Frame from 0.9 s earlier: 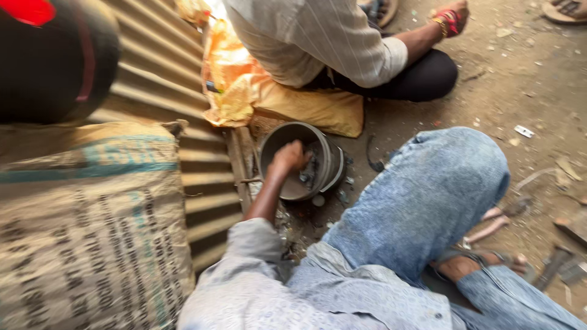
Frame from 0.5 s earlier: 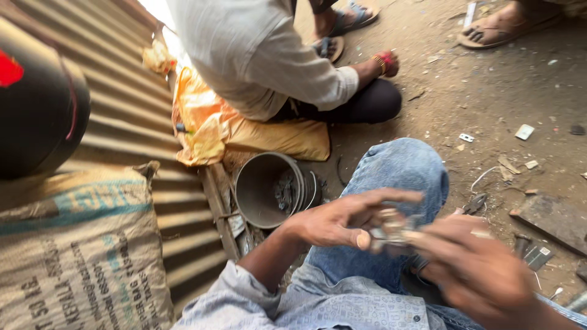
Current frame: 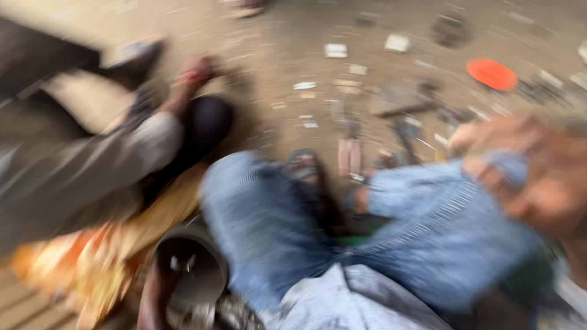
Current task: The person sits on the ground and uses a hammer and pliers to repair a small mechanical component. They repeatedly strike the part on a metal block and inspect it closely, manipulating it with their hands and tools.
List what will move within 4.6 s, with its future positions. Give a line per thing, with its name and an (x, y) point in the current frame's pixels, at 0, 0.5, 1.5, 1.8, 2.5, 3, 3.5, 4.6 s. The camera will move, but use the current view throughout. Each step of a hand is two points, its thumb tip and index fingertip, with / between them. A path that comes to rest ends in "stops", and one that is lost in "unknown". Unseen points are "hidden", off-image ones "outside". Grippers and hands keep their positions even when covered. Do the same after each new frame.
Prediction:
small metal mechanical component: hidden hidden hidden hidden (478, 111) (457, 120) (462, 124) (453, 129)
left hand: (180, 217)/(172, 208) (269, 84)/(264, 84) (267, 89)/(271, 89) (311, 137)/(308, 129) (475, 115)/(478, 85) (459, 134)/(461, 108) (464, 133)/(473, 113) (446, 120)/(459, 123)
right hand: (484, 168)/(484, 156) outside (507, 151)/(509, 147) (506, 152)/(522, 143) (471, 126)/(474, 95) (473, 129)/(481, 118) (488, 126)/(480, 127) (465, 134)/(468, 117)

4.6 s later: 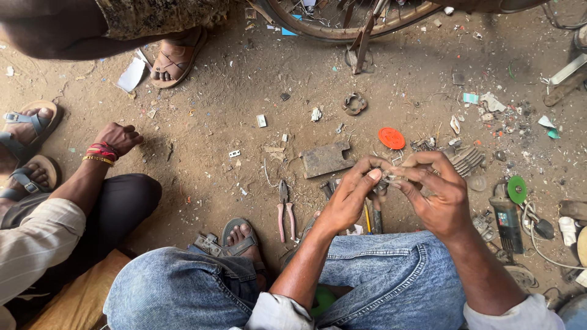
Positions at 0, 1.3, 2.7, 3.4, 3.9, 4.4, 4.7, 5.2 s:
small metal mechanical component: (385, 179) (364, 189) (393, 184) (403, 205) (391, 183) (385, 185) (385, 183) (390, 183)
left hand: (377, 172)/(389, 171) (388, 182)/(384, 164) (395, 191)/(392, 184) (403, 205)/(403, 204) (389, 189)/(392, 192) (381, 191)/(376, 189) (381, 185)/(379, 195) (385, 186)/(387, 196)
right hand: (397, 183)/(397, 168) (412, 173)/(408, 164) (400, 187)/(399, 177) (479, 138)/(473, 141) (403, 189)/(403, 180) (401, 188)/(393, 185) (390, 192)/(394, 179) (390, 185)/(396, 171)

